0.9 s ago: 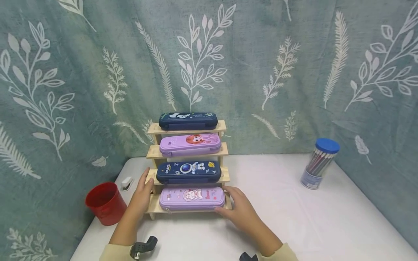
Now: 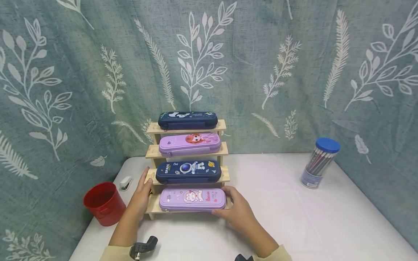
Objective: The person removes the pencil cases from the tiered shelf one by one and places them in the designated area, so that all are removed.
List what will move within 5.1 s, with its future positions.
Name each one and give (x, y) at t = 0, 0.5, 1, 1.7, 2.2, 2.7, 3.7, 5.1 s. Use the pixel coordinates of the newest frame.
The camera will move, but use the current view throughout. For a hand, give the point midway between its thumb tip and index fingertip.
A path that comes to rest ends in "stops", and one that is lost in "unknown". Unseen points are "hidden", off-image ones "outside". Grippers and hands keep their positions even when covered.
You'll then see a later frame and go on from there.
purple bunny pencil case: (193, 199) (198, 199) (210, 202) (236, 198) (260, 199) (266, 197) (261, 180) (258, 170)
right hand: (221, 196) (226, 195) (238, 196) (263, 193) (288, 195) (294, 194) (284, 178) (281, 168)

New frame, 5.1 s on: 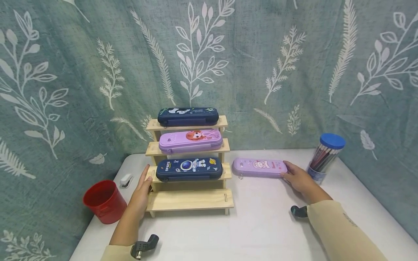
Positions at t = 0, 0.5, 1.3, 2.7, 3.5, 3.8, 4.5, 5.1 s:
navy astronaut pencil case: (189, 168) (189, 168) (189, 168) (190, 169) (200, 174) (218, 174) (249, 175) (267, 174)
right hand: (284, 164) (284, 164) (228, 166) (213, 164) (225, 169) (241, 171) (271, 172) (287, 173)

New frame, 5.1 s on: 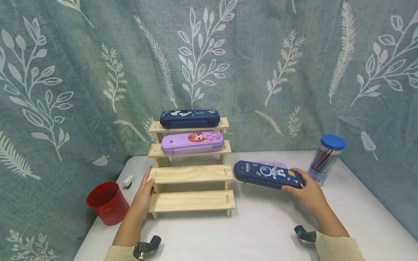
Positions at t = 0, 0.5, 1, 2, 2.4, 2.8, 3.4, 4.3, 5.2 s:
navy astronaut pencil case: (268, 175) (267, 184) stops
right hand: (288, 174) (287, 182) (288, 181) (290, 179) (281, 170) (244, 157) (222, 142) (212, 140) (217, 143)

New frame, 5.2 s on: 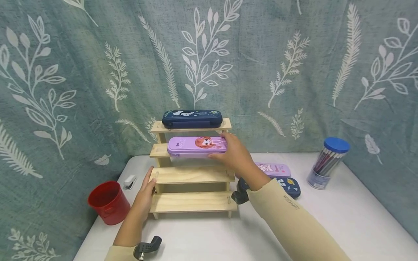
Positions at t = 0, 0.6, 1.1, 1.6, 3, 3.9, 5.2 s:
purple pencil case with red-haired girl: (199, 146) (218, 155) (233, 168) (252, 177) (277, 206) (277, 205) (265, 201)
right hand: (219, 144) (239, 155) (253, 167) (271, 176) (295, 204) (292, 201) (235, 145)

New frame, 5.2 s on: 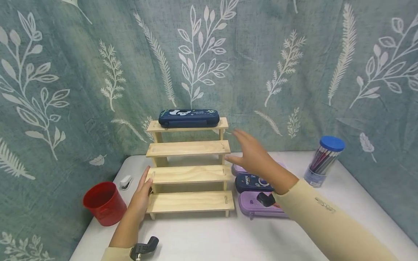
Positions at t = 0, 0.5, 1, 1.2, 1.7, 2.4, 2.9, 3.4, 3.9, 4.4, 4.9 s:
navy panda pencil case: (189, 118) (188, 118) (189, 118) (189, 118) (194, 122) (211, 140) (224, 157) (242, 176) (259, 185) (270, 197) (276, 208)
right hand: (232, 144) (209, 116) (209, 117) (210, 117) (216, 121) (234, 139) (247, 156) (263, 173) (280, 182) (290, 194) (297, 205)

